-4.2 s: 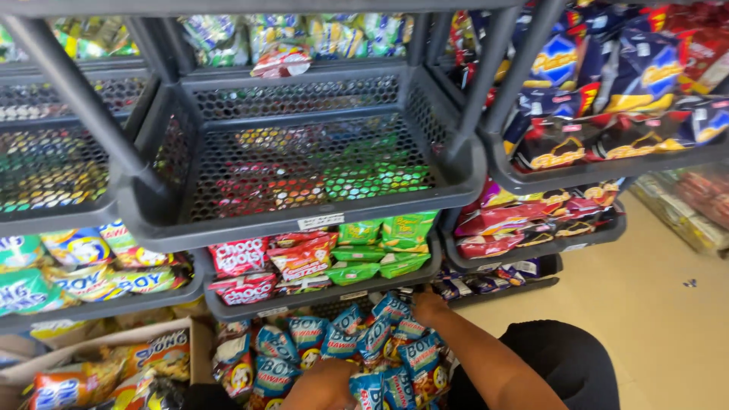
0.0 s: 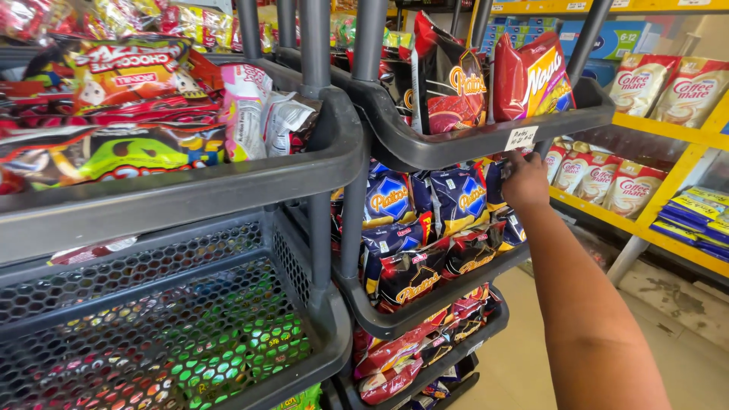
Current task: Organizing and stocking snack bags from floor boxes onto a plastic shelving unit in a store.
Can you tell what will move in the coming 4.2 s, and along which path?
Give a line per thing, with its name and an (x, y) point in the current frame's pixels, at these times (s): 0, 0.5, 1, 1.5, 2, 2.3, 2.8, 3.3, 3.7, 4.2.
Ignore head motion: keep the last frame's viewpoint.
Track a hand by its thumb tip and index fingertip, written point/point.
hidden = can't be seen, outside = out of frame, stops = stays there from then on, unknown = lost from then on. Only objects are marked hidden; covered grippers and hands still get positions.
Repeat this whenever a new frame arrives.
right hand: (511, 172)/(505, 155) (549, 225)/(542, 210) outside outside outside outside outside outside outside outside

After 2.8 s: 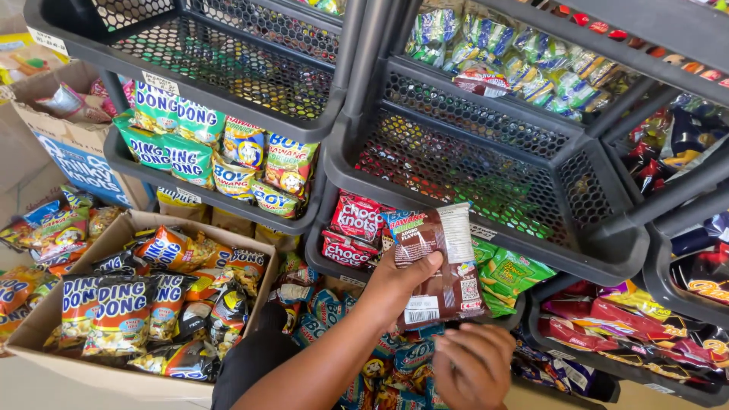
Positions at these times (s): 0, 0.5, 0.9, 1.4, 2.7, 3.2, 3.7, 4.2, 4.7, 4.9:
left hand: (435, 256)/(438, 241) (443, 262)/(440, 244) (450, 270)/(442, 244) (457, 279)/(448, 250) (434, 254)/(437, 244) (436, 254)/(439, 245) (432, 251)/(437, 243) (431, 250)/(435, 241) stops
right hand: (440, 337)/(443, 338) (477, 316)/(473, 308) (483, 315)/(477, 311) (473, 318)/(466, 315) (470, 312)/(472, 319) (469, 314)/(469, 319) (468, 312)/(465, 313) (466, 312)/(463, 312) (464, 311)/(462, 312) (469, 308)/(481, 297)

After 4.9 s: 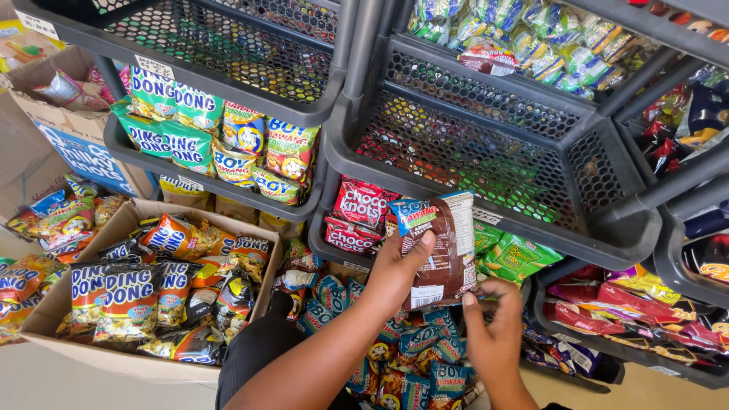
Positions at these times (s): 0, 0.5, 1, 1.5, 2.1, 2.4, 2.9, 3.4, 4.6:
blue Boy Bawang snack bag: (436, 251) (477, 214) (443, 183) (444, 128) (410, 71) stops
green Boy Bawang snack bag: (489, 59) (489, 59) (489, 59) (489, 59) (489, 59) (489, 59) (489, 59) (482, 51) (459, 88)
left hand: (428, 236)/(435, 226) (441, 292)/(445, 217) (422, 208)/(421, 187) (384, 176)/(385, 163) (373, 176)/(377, 168) (377, 175)/(381, 165) (374, 175)/(377, 160) (385, 180)/(390, 165) (395, 181)/(398, 167)
right hand: (471, 298)/(483, 287) (458, 251)/(492, 207) (455, 193)/(455, 166) (461, 119)/(470, 93) (422, 58)/(442, 44) (430, 55)/(445, 41) (452, 50)/(474, 30) (476, 52)/(507, 65) (464, 92)/(474, 90)

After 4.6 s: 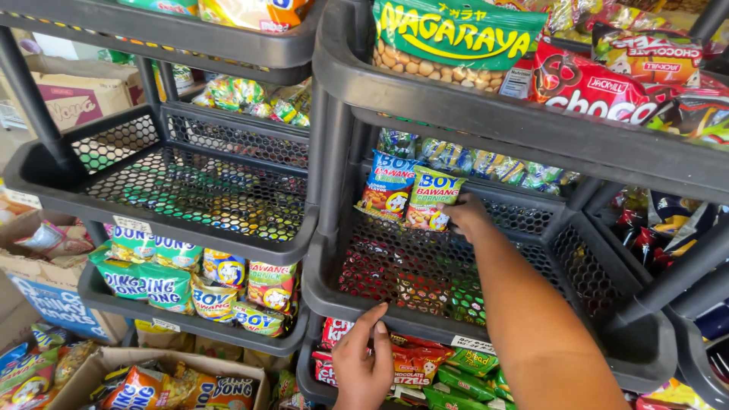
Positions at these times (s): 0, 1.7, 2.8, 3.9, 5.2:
blue Boy Bawang snack bag: hidden outside outside (380, 184) (395, 174)
blue Boy Bawang snack bag: hidden outside outside (471, 220) (384, 213)
left hand: (380, 325)/(381, 308) outside outside/(501, 409) (362, 183)/(342, 176) (371, 227)/(350, 211)
right hand: (438, 205)/(447, 201) outside outside (457, 225)/(466, 209) (385, 221)/(396, 211)

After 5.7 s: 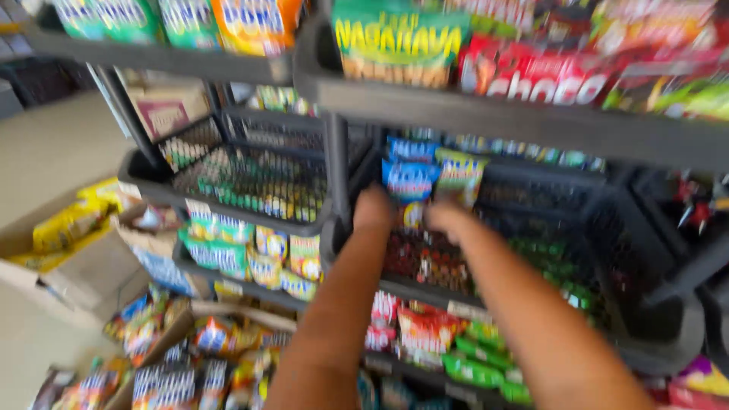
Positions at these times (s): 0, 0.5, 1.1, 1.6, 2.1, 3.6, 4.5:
blue Boy Bawang snack bag: (409, 191) hidden hidden (410, 176) stops
blue Boy Bawang snack bag: hidden hidden outside outside (440, 365) (390, 190) (413, 278)
left hand: (396, 200)/(380, 189) outside/(468, 405) outside outside (439, 371)/(409, 327) (389, 208)/(380, 203) outside
right hand: (422, 209)/(427, 203) outside/(454, 409) outside outside (458, 385)/(453, 347) (397, 232)/(410, 219) outside

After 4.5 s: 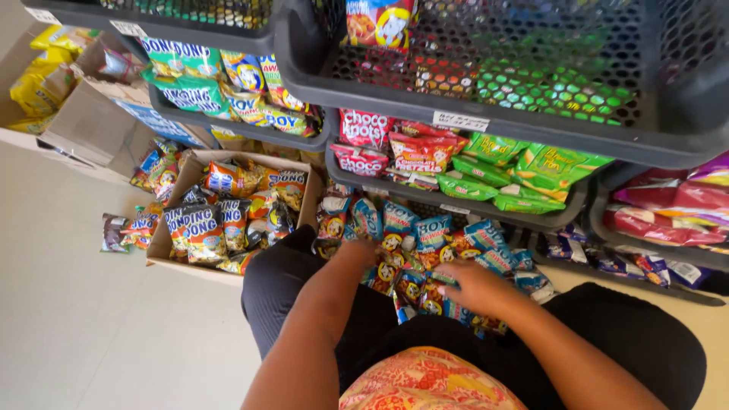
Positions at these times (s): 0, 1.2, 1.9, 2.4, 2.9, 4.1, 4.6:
blue Boy Bawang snack bag: hidden hidden (456, 273) (467, 259) (425, 12) outside (384, 30)
left hand: (390, 251)/(377, 246) (383, 247)/(381, 243) (463, 248)/(452, 241) (462, 262)/(449, 236) outside outside (360, 184)/(359, 186)
right hand: (443, 290)/(438, 268) (455, 291)/(449, 265) (439, 295)/(464, 245) (457, 258)/(482, 234) (420, 73)/(444, 28) outside (451, 282)/(452, 274)

